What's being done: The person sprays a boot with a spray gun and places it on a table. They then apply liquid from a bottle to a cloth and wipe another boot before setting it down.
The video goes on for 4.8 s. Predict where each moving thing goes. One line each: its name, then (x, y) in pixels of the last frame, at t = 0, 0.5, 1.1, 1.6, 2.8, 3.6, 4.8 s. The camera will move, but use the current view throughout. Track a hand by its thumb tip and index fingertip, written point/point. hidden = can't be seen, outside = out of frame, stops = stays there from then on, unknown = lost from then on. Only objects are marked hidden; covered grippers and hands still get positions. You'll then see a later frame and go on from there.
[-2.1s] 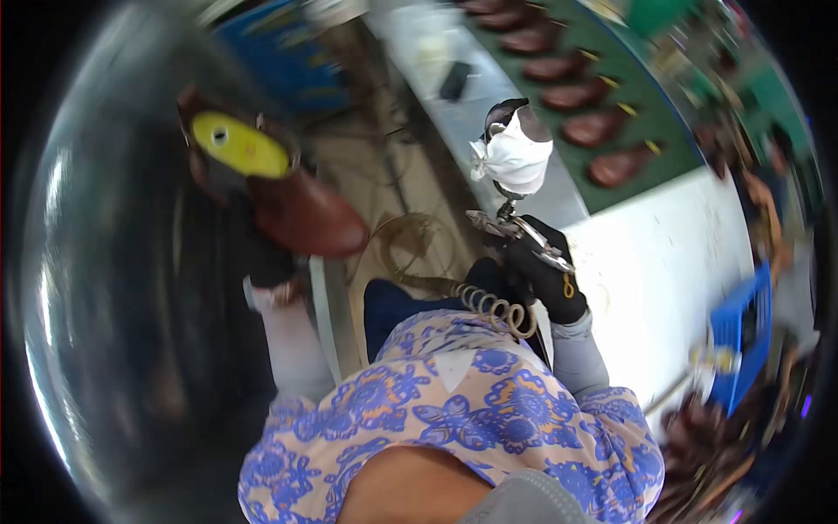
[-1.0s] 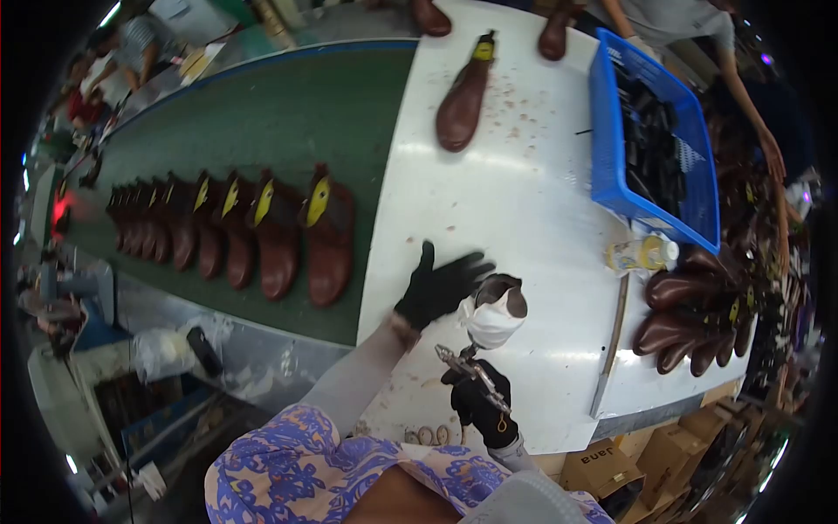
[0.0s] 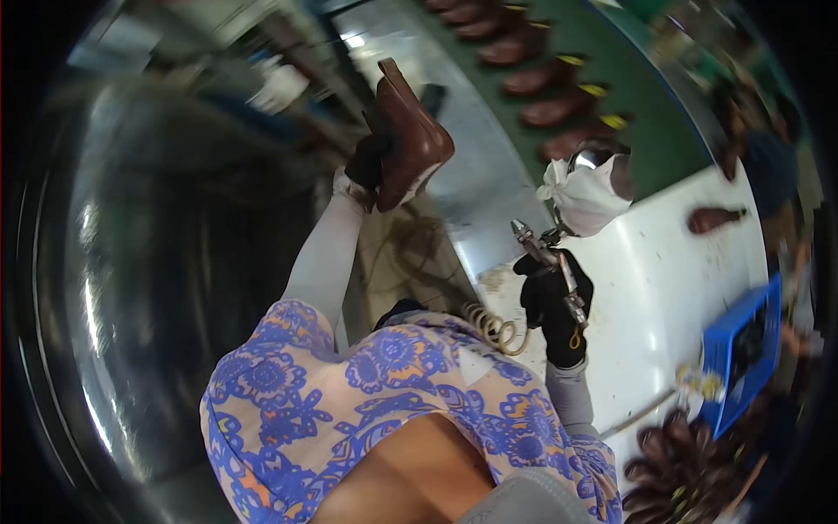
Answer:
spray gun with cloth-wrapped cup: (560, 236) (425, 518) (431, 483) (438, 463) (345, 414) (368, 405) (338, 408)
brown leather ankle boot: (411, 141) (294, 457) (300, 446) (288, 433) (311, 430) (242, 417) (191, 465)
left hand: (385, 140)/(403, 125) (284, 463)/(251, 433) (294, 452)/(257, 421) (277, 439)/(249, 412) (277, 433)/(286, 381) (237, 418)/(220, 404) (189, 471)/(168, 440)
right hand: (543, 272)/(528, 268) outside/(452, 523) (461, 501)/(458, 490) (464, 485)/(463, 470) (356, 442)/(330, 422) (384, 428)/(382, 422) (358, 437)/(354, 424)

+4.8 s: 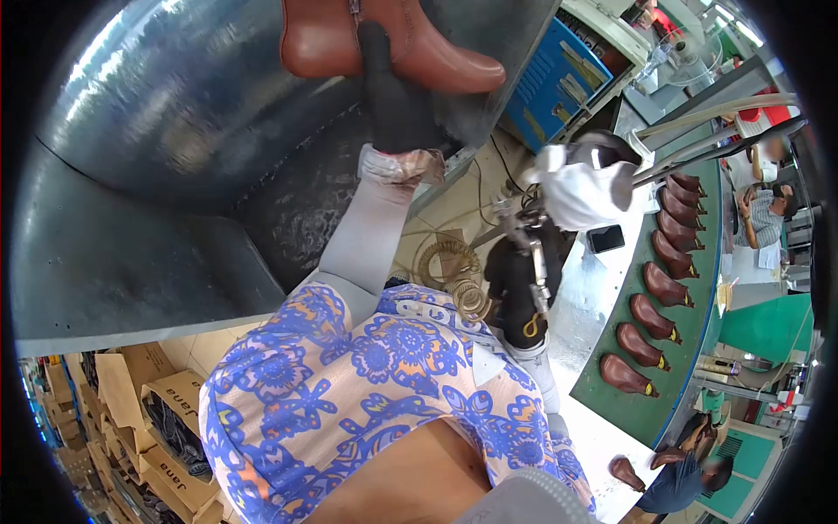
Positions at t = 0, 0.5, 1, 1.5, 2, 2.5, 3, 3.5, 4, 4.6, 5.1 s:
spray gun with cloth-wrapped cup: (547, 220) (534, 208) (549, 197) (547, 179) (510, 192) (546, 184) (550, 212) (603, 300) (630, 433) (575, 497) (570, 484)
brown leather ankle boot: (393, 42) (421, 45) (397, 74) (394, 55) (374, 33) (407, 30) (438, 29) (559, 101) (642, 249) (583, 451) (619, 474)
left hand: (354, 37)/(373, 13) (354, 30)/(390, 6) (378, 41)/(406, 29) (367, 15)/(399, 7) outside unknown
right hand: (508, 247)/(511, 239) (517, 248)/(521, 226) (547, 241)/(552, 226) (525, 237)/(536, 218) (514, 232)/(520, 211) (507, 236)/(527, 213) (514, 255)/(540, 237) (570, 333)/(586, 323) (623, 440)/(614, 428) (579, 496)/(563, 482) (567, 481)/(566, 474)

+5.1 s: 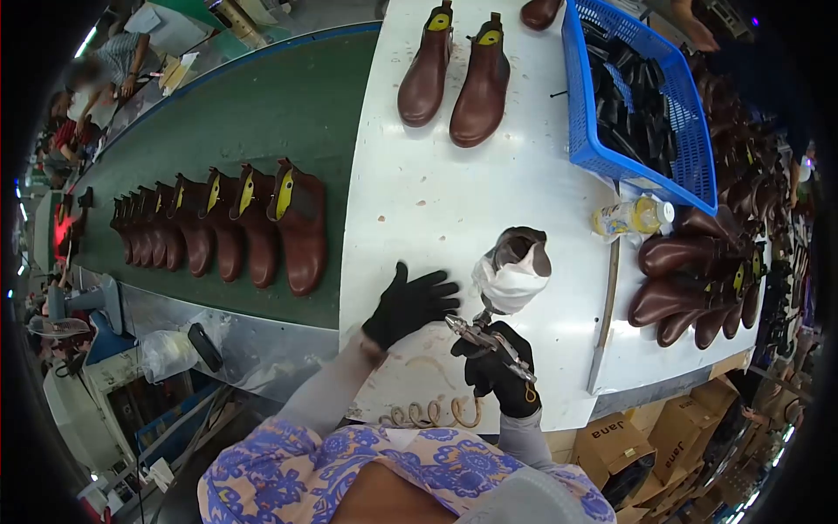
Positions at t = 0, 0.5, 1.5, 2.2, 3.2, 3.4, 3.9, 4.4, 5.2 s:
spray gun with cloth-wrapped cup: (492, 317) (421, 355) outside outside outside outside outside outside outside
brown leather ankle boot: (301, 233) (302, 211) outside outside outside outside outside outside outside
left hand: (398, 260)/(441, 269) (311, 198)/(308, 190) outside outside outside outside outside outside outside
right hand: (477, 356)/(470, 342) (421, 394)/(414, 377) outside outside outside outside outside outside outside

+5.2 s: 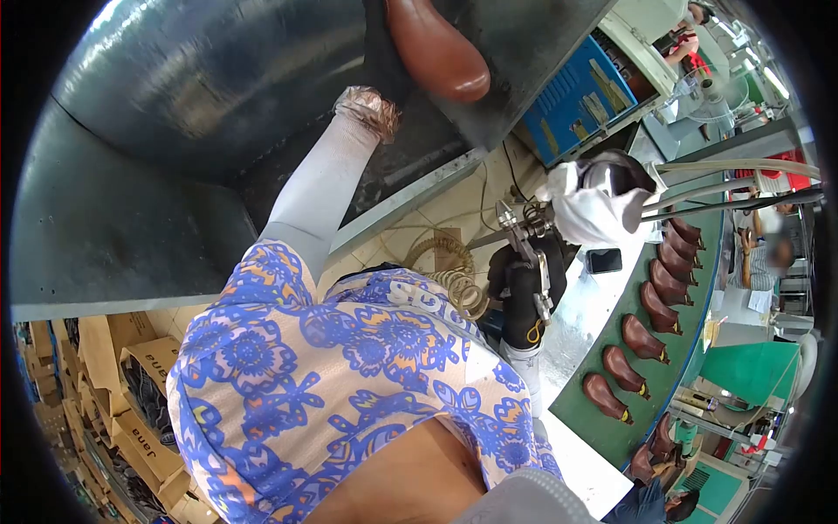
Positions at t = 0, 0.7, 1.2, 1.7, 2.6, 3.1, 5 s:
spray gun with cloth-wrapped cup: (550, 223) (580, 206) (566, 208) (568, 175) (564, 163) (567, 180) (602, 464)
brown leather ankle boot: (435, 46) (405, 29) (393, 57) (429, 37) (428, 12) (448, 5) (630, 466)
left hand: outside (369, 26)/(398, 5) (358, 7)/(395, 6) outside outside outside (582, 399)/(573, 400)
right hand: (534, 252)/(527, 245) (546, 224)/(523, 218) (560, 244)/(557, 233) (565, 216)/(565, 212) (534, 215)/(558, 195) (533, 227)/(561, 204) (603, 460)/(599, 453)

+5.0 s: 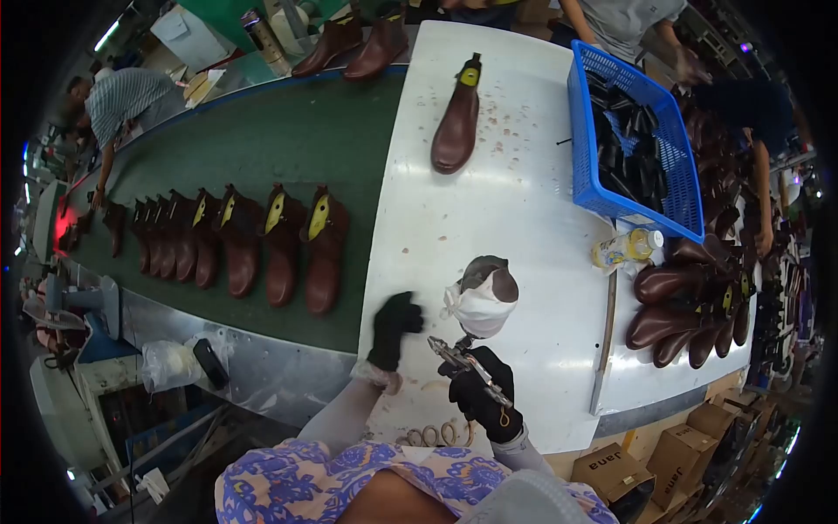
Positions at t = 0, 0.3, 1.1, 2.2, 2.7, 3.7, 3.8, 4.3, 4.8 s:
spray gun with cloth-wrapped cup: (467, 341) (424, 379) outside outside outside outside outside outside outside
brown leather ankle boot: (323, 253) (328, 237) outside outside outside outside outside outside outside
left hand: (404, 301)/(412, 297) (347, 248)/(340, 246) outside outside outside outside outside outside outside
right hand: (458, 371)/(451, 367) (416, 414)/(417, 403) outside outside outside outside outside outside outside

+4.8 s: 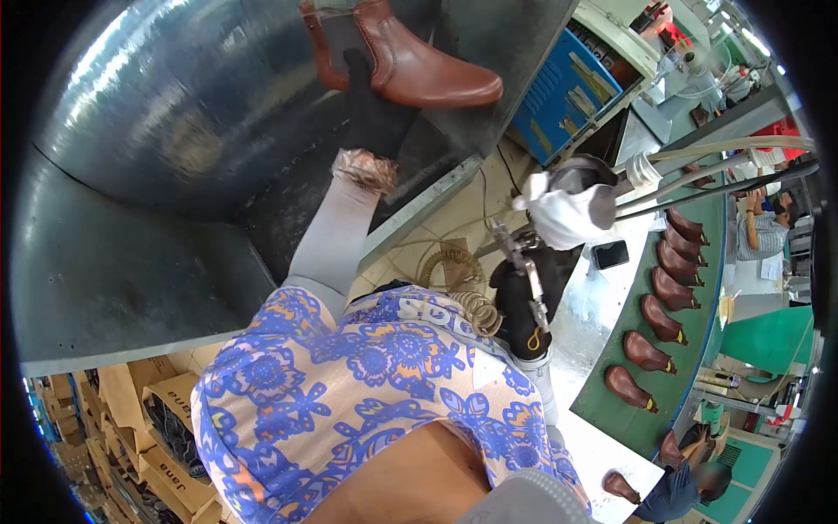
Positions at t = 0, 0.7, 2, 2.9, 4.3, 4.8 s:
spray gun with cloth-wrapped cup: (540, 240) (588, 208) (547, 208) (542, 235) (572, 499) (558, 499)
brown leather ankle boot: (409, 63) (413, 53) (402, 75) (427, 62) (587, 432) (617, 501)
left hand: (357, 54)/(393, 38) (352, 49)/(398, 30) (357, 11)/(397, 3) outside (604, 426)/(587, 442) (617, 481)/(595, 506)
right hand: (508, 275)/(514, 265) (547, 238)/(541, 243) (522, 255)/(537, 238) (532, 271)/(543, 255) (572, 494)/(566, 488) (560, 497)/(554, 489)

